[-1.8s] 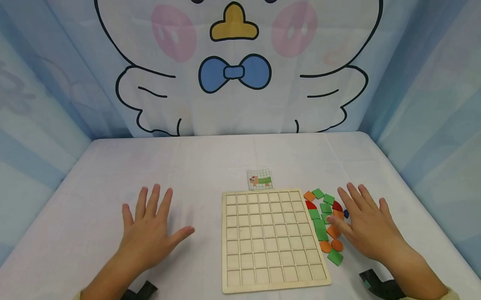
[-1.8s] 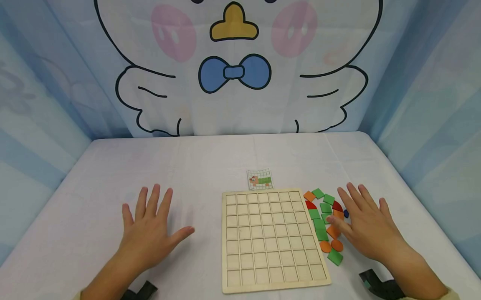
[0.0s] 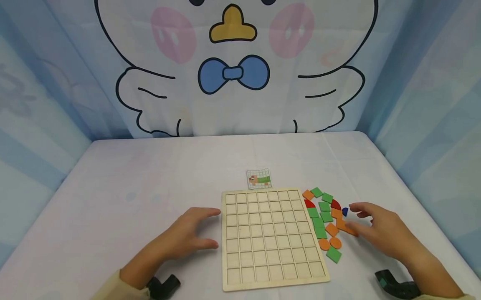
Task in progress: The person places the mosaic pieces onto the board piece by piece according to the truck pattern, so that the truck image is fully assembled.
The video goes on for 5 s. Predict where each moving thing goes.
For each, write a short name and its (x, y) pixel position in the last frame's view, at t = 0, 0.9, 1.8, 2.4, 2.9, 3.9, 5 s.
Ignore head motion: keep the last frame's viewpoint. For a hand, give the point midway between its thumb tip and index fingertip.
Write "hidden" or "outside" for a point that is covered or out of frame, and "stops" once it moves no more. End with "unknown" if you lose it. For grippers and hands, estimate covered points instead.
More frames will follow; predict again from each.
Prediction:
orange square tile: (341, 225) (341, 225) (341, 223) (343, 223) (334, 220) (309, 220) (268, 236)
right hand: (346, 215) (343, 223) (342, 224) (343, 224) (335, 221) (310, 220) (269, 234)

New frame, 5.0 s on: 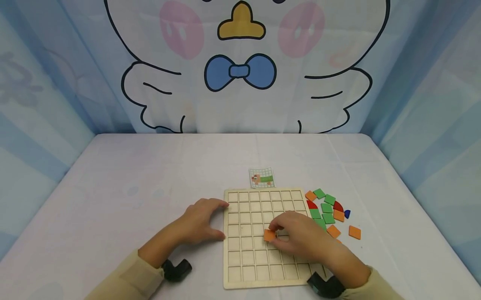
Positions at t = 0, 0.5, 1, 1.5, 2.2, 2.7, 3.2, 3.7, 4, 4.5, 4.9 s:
orange square tile: (270, 236) (258, 243) (247, 248) (241, 247) (236, 245) stops
right hand: (271, 234) (261, 241) (249, 245) (243, 246) (238, 243) stops

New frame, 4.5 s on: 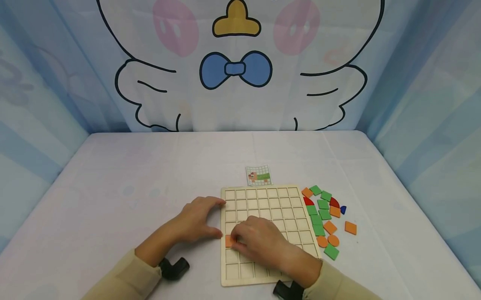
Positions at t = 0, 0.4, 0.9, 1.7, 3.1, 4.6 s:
right hand: (234, 241) (234, 241) (235, 240) (275, 222) (316, 222) (330, 227)

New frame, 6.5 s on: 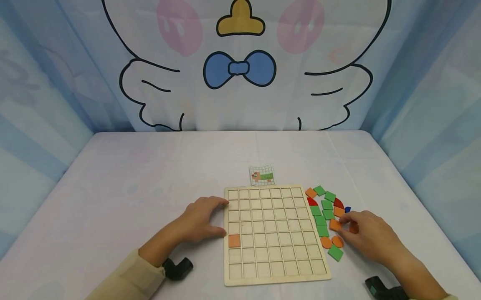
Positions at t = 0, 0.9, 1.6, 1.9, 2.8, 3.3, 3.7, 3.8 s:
orange square tile: (335, 226) (319, 221) (299, 220) (292, 224) (270, 229) (261, 233) (256, 236) (255, 236)
right hand: (339, 227) (322, 223) (302, 221) (293, 223) (274, 227) (264, 232) (260, 234) (258, 234)

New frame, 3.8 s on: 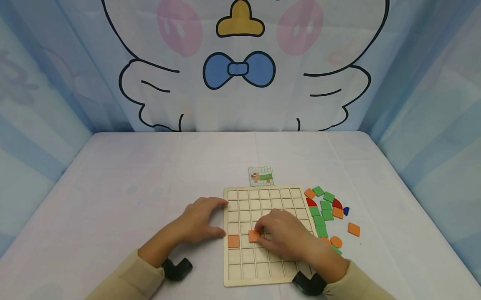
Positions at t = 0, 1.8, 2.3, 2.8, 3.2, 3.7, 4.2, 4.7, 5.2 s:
right hand: (258, 234) (251, 238) (252, 238) (250, 237) (250, 237) (250, 237) (250, 236) (250, 237) (265, 224)

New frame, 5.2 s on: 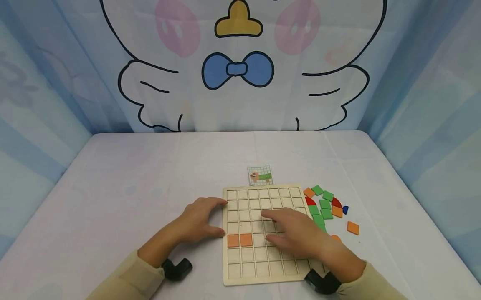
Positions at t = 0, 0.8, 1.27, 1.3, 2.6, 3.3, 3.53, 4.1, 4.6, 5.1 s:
orange square tile: (353, 228) (353, 228) (353, 228) (353, 228) (353, 228) (353, 226) (352, 225) (351, 226) (349, 227) (343, 225)
right hand: (265, 224) (302, 213) (319, 213) (320, 213) (351, 222) (353, 224) (353, 225) (351, 227) (349, 227) (344, 226)

